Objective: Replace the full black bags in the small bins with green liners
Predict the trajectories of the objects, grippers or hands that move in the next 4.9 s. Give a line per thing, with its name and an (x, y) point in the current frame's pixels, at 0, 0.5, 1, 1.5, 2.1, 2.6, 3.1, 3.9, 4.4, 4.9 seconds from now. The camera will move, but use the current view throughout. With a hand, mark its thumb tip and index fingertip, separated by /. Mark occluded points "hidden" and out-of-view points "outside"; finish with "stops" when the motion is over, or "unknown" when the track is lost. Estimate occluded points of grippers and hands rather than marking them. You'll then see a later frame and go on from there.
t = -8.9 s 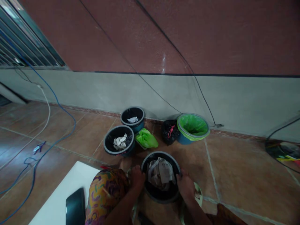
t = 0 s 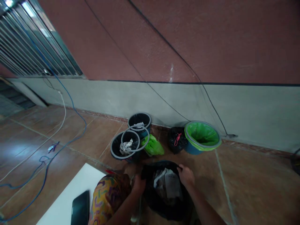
black trash bag with red drawstring: (165, 188) (166, 187) (166, 189) (167, 191) (166, 194) (166, 193) (168, 195) (168, 194) (168, 189) (168, 188)
right hand: (179, 168)/(177, 167) (191, 185)/(189, 187) (196, 183)/(194, 185) (189, 178)/(187, 179) (166, 190)/(166, 175) (169, 182)/(167, 190) (173, 176)/(170, 180) (174, 175)/(165, 172) (167, 154)/(162, 152) (175, 176)/(175, 176)

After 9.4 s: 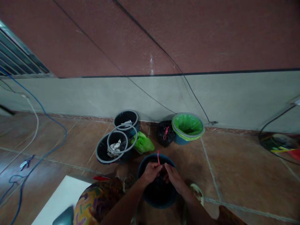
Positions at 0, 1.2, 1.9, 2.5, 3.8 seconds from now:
left hand: (162, 166)/(162, 173) (159, 172)/(163, 173) (158, 167)/(160, 168) stops

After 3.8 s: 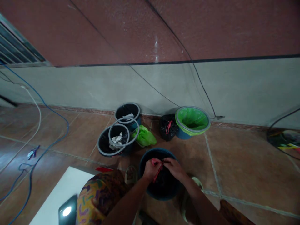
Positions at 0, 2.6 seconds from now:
left hand: (160, 164)/(162, 164) (157, 173)/(163, 166)
right hand: (165, 162)/(162, 161) (168, 169)/(164, 164)

